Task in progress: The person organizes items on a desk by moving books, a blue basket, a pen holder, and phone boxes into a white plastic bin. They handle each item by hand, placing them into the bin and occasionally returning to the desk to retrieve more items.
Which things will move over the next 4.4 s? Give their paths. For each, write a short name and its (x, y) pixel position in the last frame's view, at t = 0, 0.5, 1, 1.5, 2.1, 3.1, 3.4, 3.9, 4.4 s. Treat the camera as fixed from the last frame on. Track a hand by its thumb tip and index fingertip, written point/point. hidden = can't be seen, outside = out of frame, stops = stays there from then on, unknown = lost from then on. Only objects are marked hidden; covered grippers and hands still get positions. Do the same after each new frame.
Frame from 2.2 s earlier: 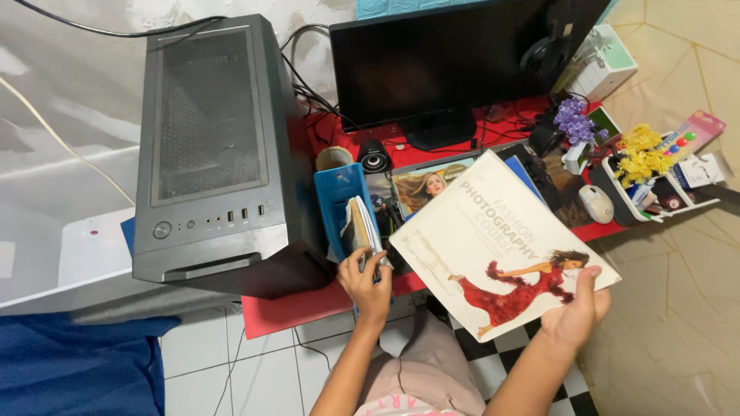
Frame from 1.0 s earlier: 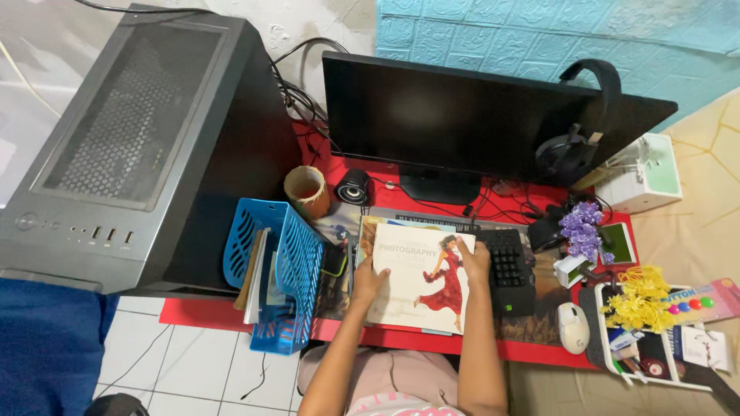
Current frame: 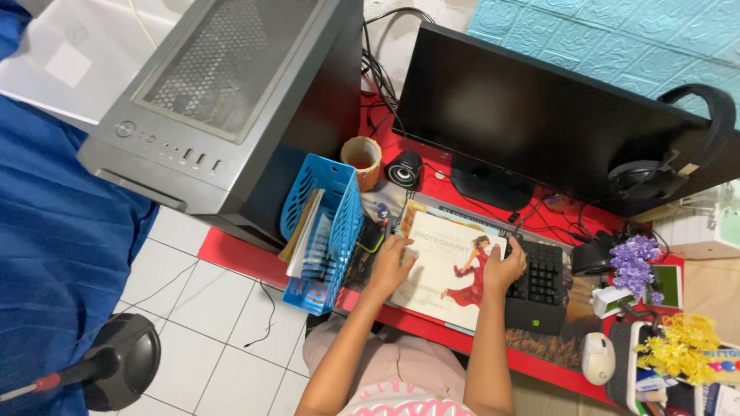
bunch of worn yellowed books: (304, 231) (304, 231) (311, 237) (331, 243) (331, 251) (434, 286) (447, 279) (463, 274) (460, 278)
blue plastic file basket: (323, 233) (323, 233) (323, 233) (323, 233) (323, 233) (364, 238) (338, 234) (334, 230) (334, 230)
left hand: (415, 257)/(411, 242) (320, 251)/(322, 247) (293, 264)/(295, 251) (295, 263)/(315, 262) (302, 264)/(312, 250) (372, 246)/(371, 228) (360, 236)/(365, 216) (411, 288)/(420, 273) (410, 257)/(404, 242)
right hand: (498, 246)/(513, 238) (423, 245)/(432, 233) (315, 278)/(324, 251) (311, 272)/(341, 249) (333, 279)/(349, 262) (482, 273)/(497, 259) (497, 264)/(510, 249) (512, 259)/(518, 247) (497, 250)/(497, 252)

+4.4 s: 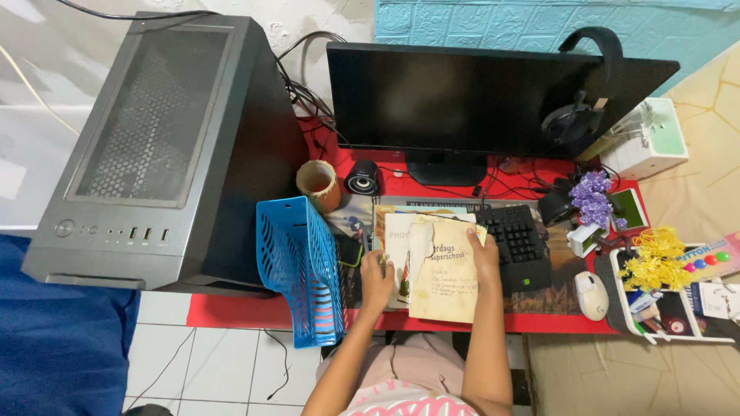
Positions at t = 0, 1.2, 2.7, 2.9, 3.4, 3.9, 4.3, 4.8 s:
white fashion photography book: (405, 240) (475, 250) (490, 268) (498, 295) (462, 401) outside (282, 412) (192, 364)
stack of large magazines: (380, 225) (384, 244) (380, 258) (382, 276) (342, 369) outside outside outside
bunch of worn yellowed books: (443, 268) (432, 265) (440, 278) (449, 298) (418, 390) outside outside (176, 397)
left hand: (390, 264)/(380, 251) (397, 266)/(381, 267) (413, 287)/(373, 280) (417, 305)/(376, 296) (384, 404)/(340, 386) outside outside outside
right hand: (469, 230)/(471, 232) (457, 268)/(487, 274) (473, 286)/(476, 280) (479, 306)/(481, 297) (455, 398)/(461, 381) outside/(393, 407) outside/(311, 403) (201, 391)/(224, 372)

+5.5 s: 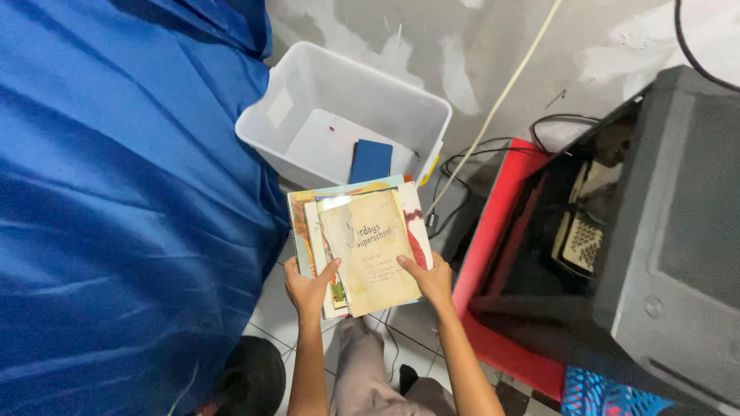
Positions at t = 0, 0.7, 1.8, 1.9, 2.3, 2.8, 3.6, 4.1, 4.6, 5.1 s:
white fashion photography book: (415, 233) (400, 168) (380, 194) (379, 191) (379, 186) (379, 186) hidden hidden hidden hidden
stack of large magazines: (299, 231) (315, 122) (321, 149) (323, 145) (327, 145) (327, 145) hidden hidden hidden hidden
bunch of worn yellowed books: (370, 251) (361, 151) (353, 174) (353, 170) (364, 155) stops
blue plastic file basket: (607, 395) (607, 395) (607, 395) (607, 395) (607, 395) (607, 395) (607, 395) (629, 342) (608, 342) (676, 381)
left hand: (337, 263)/(304, 258) (334, 144)/(309, 135) (334, 166)/(330, 170) (340, 168)/(332, 161) (349, 168)/(338, 141) (382, 233)/(361, 196) outside/(548, 374) (558, 366)/(529, 327) (554, 338)/(542, 329) (569, 353)/(570, 343)
right hand: (402, 260)/(411, 256) (381, 169)/(383, 173) (354, 197)/(360, 200) (354, 191)/(360, 189) (354, 178)/(372, 167) (393, 234)/(411, 210) outside outside (628, 365)/(641, 344) (653, 376)/(639, 347)

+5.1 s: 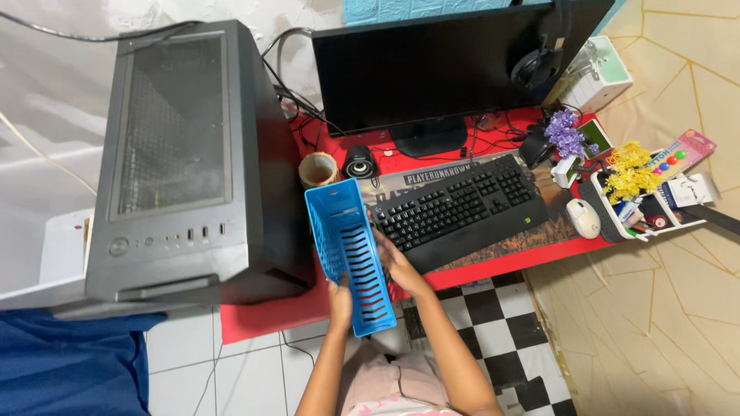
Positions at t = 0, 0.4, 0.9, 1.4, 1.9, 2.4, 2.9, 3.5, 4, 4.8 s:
blue plastic file basket: (351, 257) (369, 286) (359, 354) outside outside (59, 293) outside (75, 225) (68, 232) (64, 231)
left hand: (345, 273)/(347, 262) (357, 294)/(363, 286) (349, 353)/(354, 342) outside/(302, 398) (205, 415)/(216, 395) (75, 310)/(94, 297) (55, 285)/(31, 269) (114, 272)/(98, 259) (126, 269)/(122, 256) (137, 308)/(136, 287)
right hand: (379, 250)/(373, 232) (408, 280)/(392, 252) (393, 347)/(377, 305) (337, 414)/(315, 360) outside/(217, 374) (126, 326)/(115, 295) (79, 257)/(59, 231) (134, 250)/(122, 229) (128, 265)/(123, 243) (143, 305)/(149, 281)

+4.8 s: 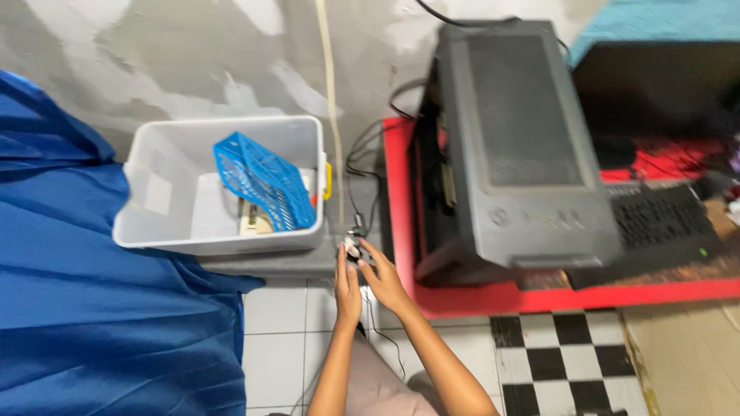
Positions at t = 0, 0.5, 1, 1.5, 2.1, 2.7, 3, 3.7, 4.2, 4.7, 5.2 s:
left hand: (351, 264)/(342, 245) (467, 327)/(454, 304) (548, 341)/(536, 314) (608, 299)/(599, 283) (666, 242)/(660, 239) outside outside outside outside (734, 212)/(739, 195) (731, 195)/(730, 191)
right hand: (361, 263)/(362, 241) (476, 327)/(472, 302) (568, 343)/(564, 320) (623, 308)/(621, 289) (678, 264)/(680, 251) outside outside outside outside (739, 278)/outside outside

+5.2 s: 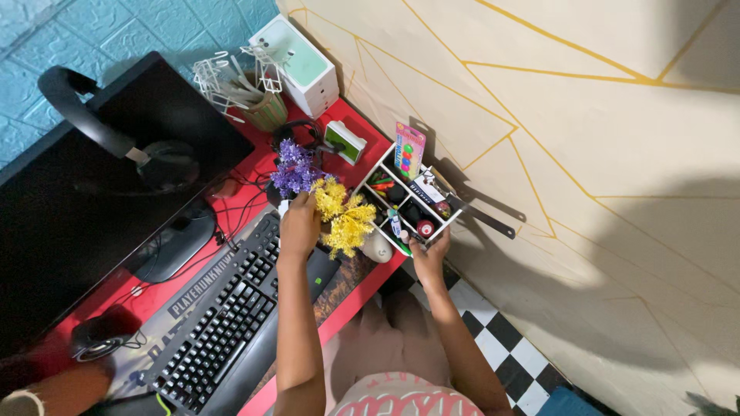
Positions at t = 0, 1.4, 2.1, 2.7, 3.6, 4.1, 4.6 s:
yellow artificial flowers in white pot: (340, 216) (339, 246) stops
bunch of pens and markers: (398, 226) (403, 231) (413, 240) (409, 233) (396, 218) stops
left hand: (315, 212)/(314, 205) (389, 243)/(388, 207) (419, 252)/(420, 219) (420, 226)/(411, 220) (393, 197)/(384, 197) (392, 191)/(385, 187) (400, 202)/(394, 195)
right hand: (412, 241)/(446, 220) (412, 259)/(428, 245) (422, 255)/(425, 237) (431, 254)/(427, 241) (425, 239)/(424, 224) (407, 234)/(413, 209) (385, 245)/(394, 219)

